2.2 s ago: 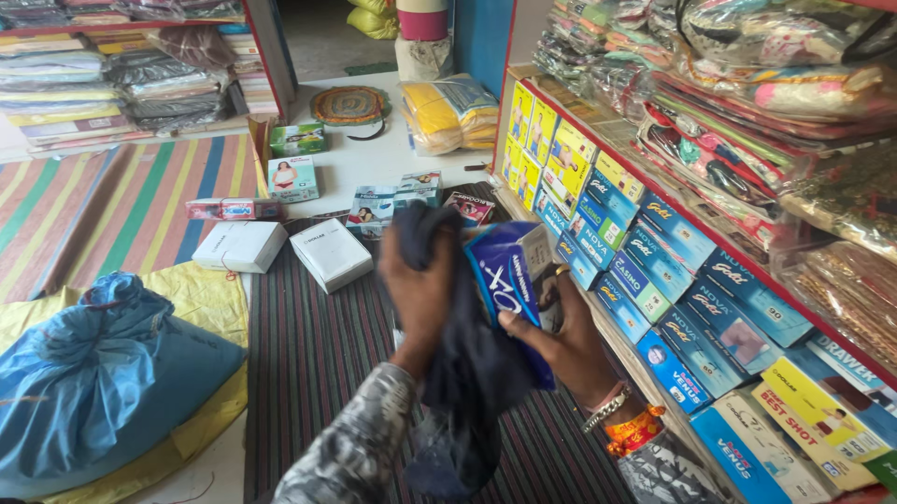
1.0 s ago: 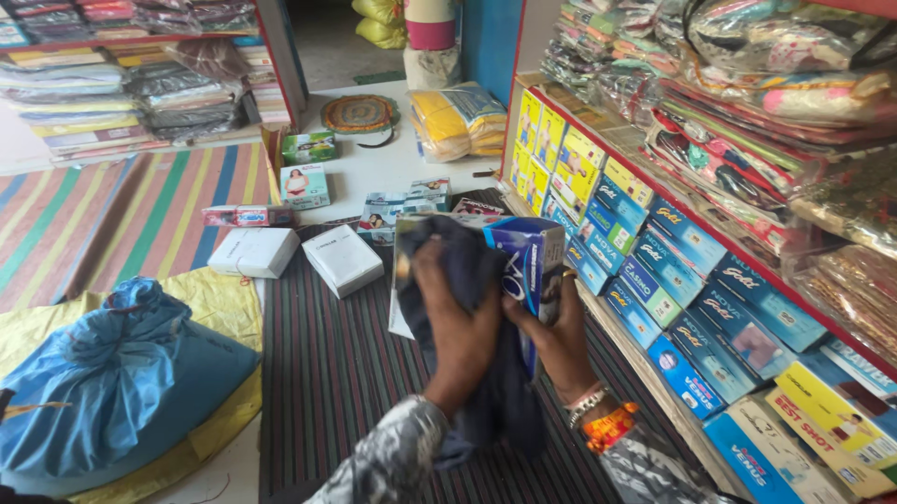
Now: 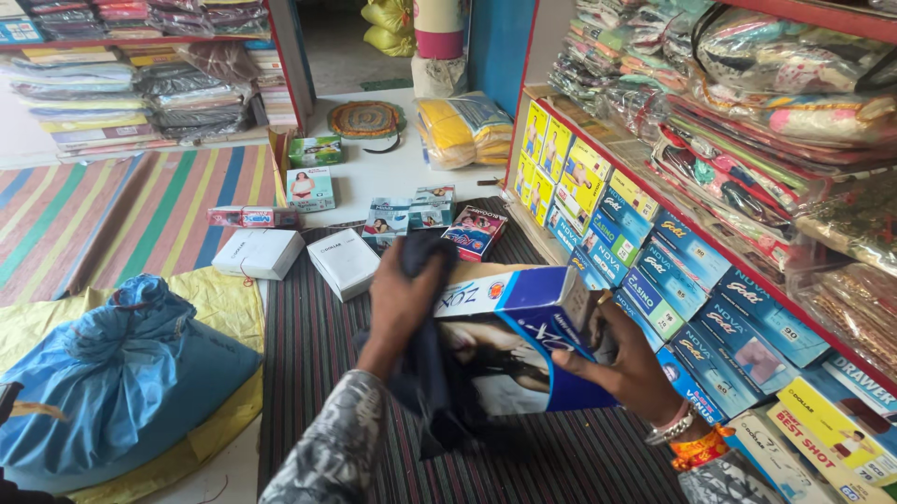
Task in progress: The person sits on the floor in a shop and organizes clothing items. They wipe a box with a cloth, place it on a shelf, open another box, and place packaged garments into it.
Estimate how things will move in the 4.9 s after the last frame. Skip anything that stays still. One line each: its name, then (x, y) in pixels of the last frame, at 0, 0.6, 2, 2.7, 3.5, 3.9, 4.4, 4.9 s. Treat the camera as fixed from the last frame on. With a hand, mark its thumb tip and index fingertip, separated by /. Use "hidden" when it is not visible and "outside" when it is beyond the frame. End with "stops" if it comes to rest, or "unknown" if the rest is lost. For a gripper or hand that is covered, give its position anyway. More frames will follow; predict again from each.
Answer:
blue and silver ZOX box: (516, 339) (578, 307) (563, 284) (563, 276) (528, 278) (523, 272) (511, 268) (514, 276)
dark navy cloth: (428, 357) (436, 353) (431, 389) (460, 405) (448, 387) (458, 378) (438, 328) (458, 345)
left hand: (437, 255)/(410, 238) (456, 273)/(455, 240) (465, 287)/(440, 305) (513, 313)/(494, 292) (445, 274)/(455, 287) (454, 266)/(455, 272) (386, 234)/(384, 234) (442, 229)/(396, 227)
right hand: (555, 356)/(566, 288) (651, 295)/(635, 279) (631, 306)/(626, 288) (623, 311)/(624, 290) (575, 329)/(562, 302) (565, 306)/(563, 294) (544, 309)/(533, 292) (530, 313)/(522, 304)

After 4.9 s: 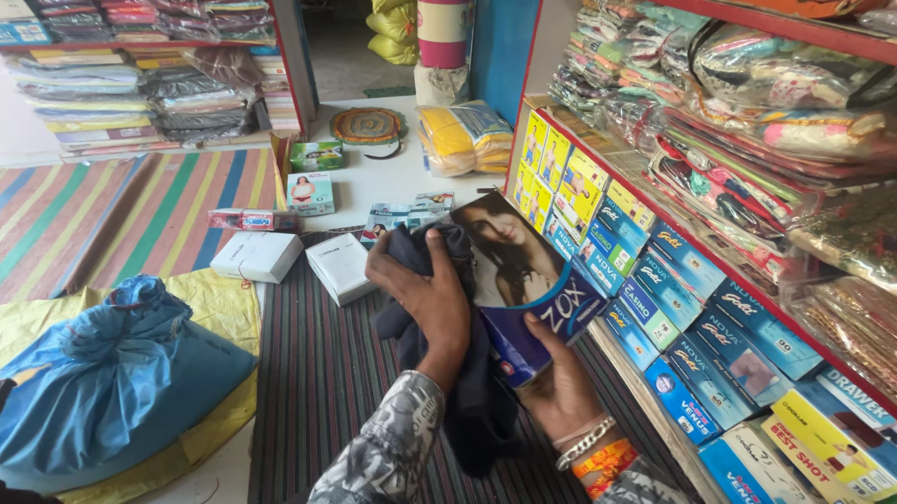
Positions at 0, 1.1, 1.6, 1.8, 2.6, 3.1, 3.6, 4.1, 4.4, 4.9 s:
blue and silver ZOX box: (516, 284) (513, 271) (518, 250) (530, 270) (541, 294) (523, 338) (523, 352) (523, 324) (533, 303) (557, 296)
dark navy cloth: (460, 350) (471, 354) (472, 376) (441, 389) (437, 399) (429, 378) (435, 367) (426, 370) (443, 378) (437, 340)
left hand: (447, 236)/(401, 233) (418, 253)/(414, 271) (499, 284)/(482, 270) (482, 296)/(482, 282) (495, 324)/(490, 302) (481, 288)/(477, 274) (480, 280)/(470, 269) (483, 295)/(469, 283) (493, 298)/(476, 281) (396, 231)/(405, 245)
right hand: (532, 321)/(523, 312) (545, 308)/(530, 301) (594, 290)/(561, 291) (609, 287)/(568, 300) (598, 298)/(596, 279) (569, 316)/(626, 257) (553, 334)/(568, 278) (554, 335)/(551, 313) (568, 311)/(566, 321) (591, 301)/(575, 307)

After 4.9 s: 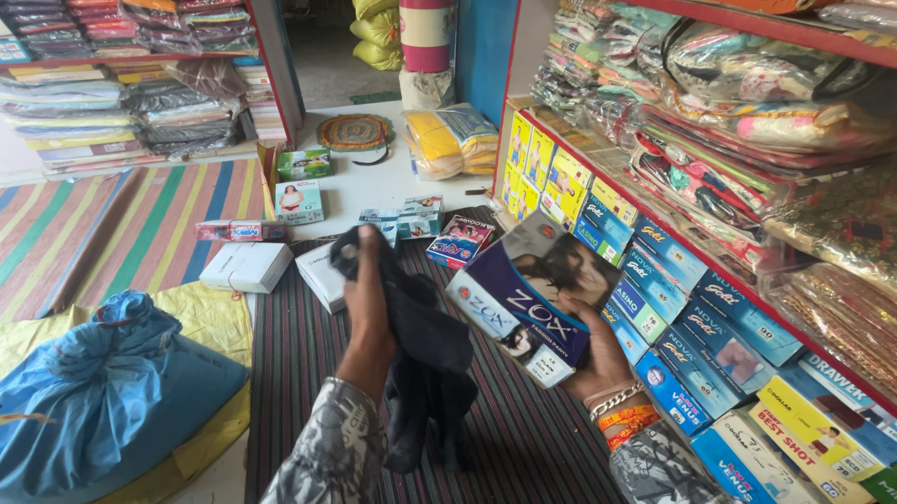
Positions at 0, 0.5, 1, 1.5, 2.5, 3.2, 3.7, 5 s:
blue and silver ZOX box: (535, 294) (535, 290) (557, 297) (557, 270) (557, 288) (528, 299) (529, 319) (496, 314)
dark navy cloth: (418, 343) (499, 374) (479, 355) (478, 323) (462, 369) (425, 409) (421, 407) (473, 381)
left hand: (371, 237)/(384, 250) (481, 273)/(430, 247) (411, 268)/(417, 266) (551, 322)/(536, 270) (418, 261)/(454, 273) (463, 309)/(455, 295) (446, 276)/(450, 297) (414, 262)/(434, 260)
right hand: (568, 298)/(553, 304) (557, 303)/(542, 298) (582, 311)/(535, 305) (577, 320)/(535, 312) (585, 295)/(569, 292) (631, 281)/(601, 277) (591, 306)/(574, 293) (548, 330)/(527, 327)

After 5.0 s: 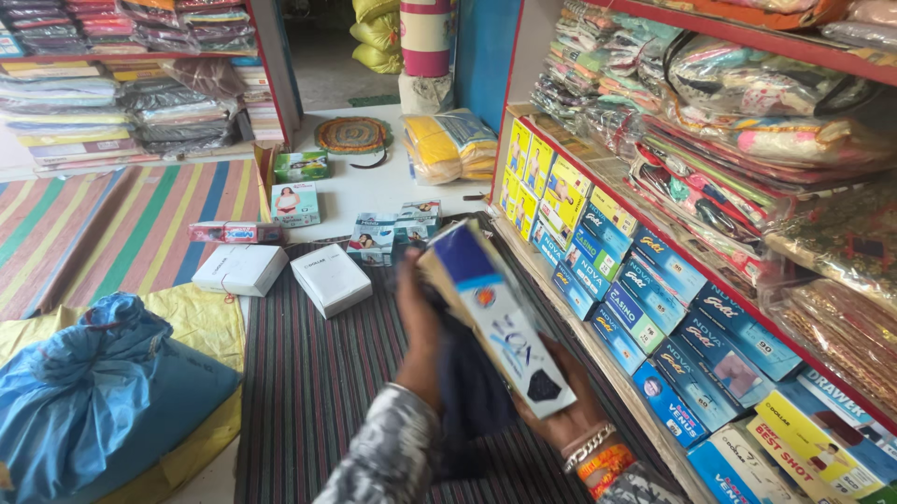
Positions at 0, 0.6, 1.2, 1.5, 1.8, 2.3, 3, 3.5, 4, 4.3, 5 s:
blue and silver ZOX box: (496, 319) (534, 316) (592, 332) (608, 312) (642, 283) (701, 307) (636, 284) (648, 289) (741, 282) (842, 300) outside
dark navy cloth: (469, 385) (430, 345) (460, 427) stops
left hand: (414, 264)/(434, 263) (341, 250)/(366, 241) (502, 285)/(512, 302) (524, 295)/(535, 304) (565, 286)/(557, 283) (609, 278)/(605, 293) (545, 299)/(547, 307) (564, 281)/(567, 307) (604, 281)/(614, 294) (681, 299)/(665, 294) outside
right hand: (549, 337)/(527, 333) (591, 324)/(564, 320) (646, 319)/(626, 308) (707, 295)/(658, 295) (742, 301)/(677, 288) (715, 323)/(691, 310) (657, 322)/(640, 311) (683, 329)/(660, 316) (773, 365)/(750, 309) (887, 374)/(853, 321) outside

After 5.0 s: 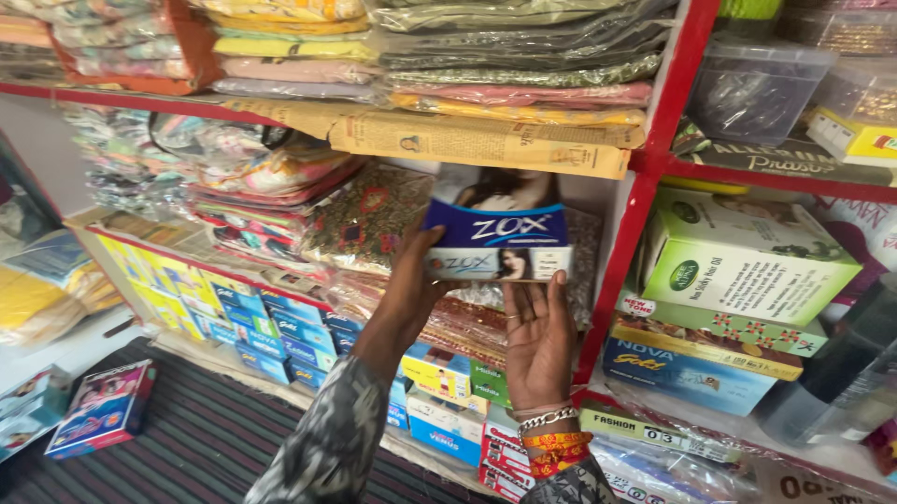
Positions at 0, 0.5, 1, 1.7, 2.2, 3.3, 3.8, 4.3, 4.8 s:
blue and silver ZOX box: (498, 228) (555, 232) (554, 232) (561, 235) (558, 235) (546, 233) stops
left hand: (440, 232)/(441, 204) (507, 232)/(473, 219) (587, 244)/(582, 217) (559, 223)/(554, 213) (540, 217)/(538, 197) (445, 242)/(448, 230) (340, 367)/(347, 346) outside/(130, 488) outside
right hand: (564, 285)/(544, 265) (571, 289)/(535, 285) (577, 278)/(547, 276) (564, 280)/(551, 267) (557, 280)/(551, 265) (446, 283)/(437, 261) (283, 444)/(286, 337) outside outside

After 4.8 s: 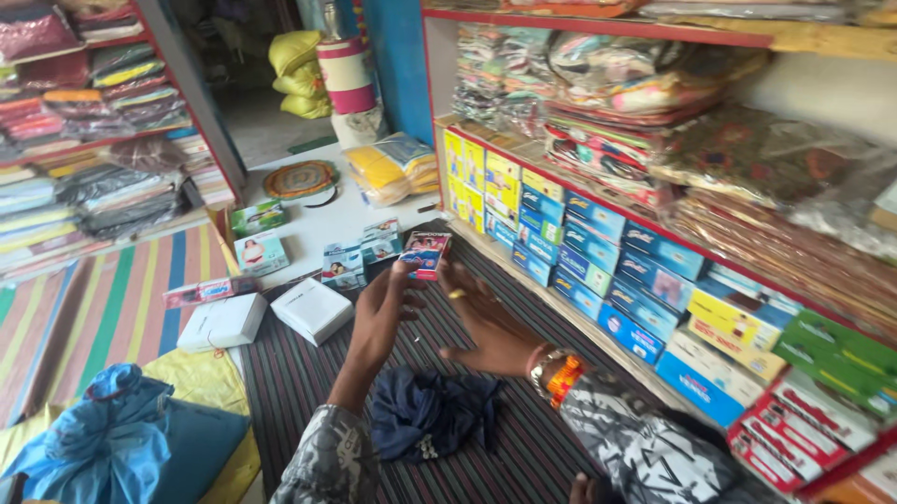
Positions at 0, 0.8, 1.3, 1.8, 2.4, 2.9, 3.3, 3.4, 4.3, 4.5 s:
white Dollar box: (311, 309) (311, 309) (311, 309) (311, 309) (311, 309) (351, 318) (395, 285) (404, 277) (477, 255) (468, 247)
left hand: (400, 267)/(419, 270) (351, 283)/(369, 297) (361, 293)/(368, 305) (393, 297)/(394, 313) (323, 313)/(300, 352) (376, 329)/(363, 348) (406, 301)/(379, 308) (414, 296)/(384, 300) (473, 301)/(445, 274) (460, 293)/(434, 272)
right hand: (443, 354)/(445, 268) (402, 329)/(412, 309) (397, 316)/(404, 312) (412, 337)/(419, 315) (424, 375)/(422, 339) (421, 350)/(425, 334) (418, 297)/(427, 297) (420, 290)/(423, 294) (504, 260)/(487, 250) (486, 263)/(491, 241)

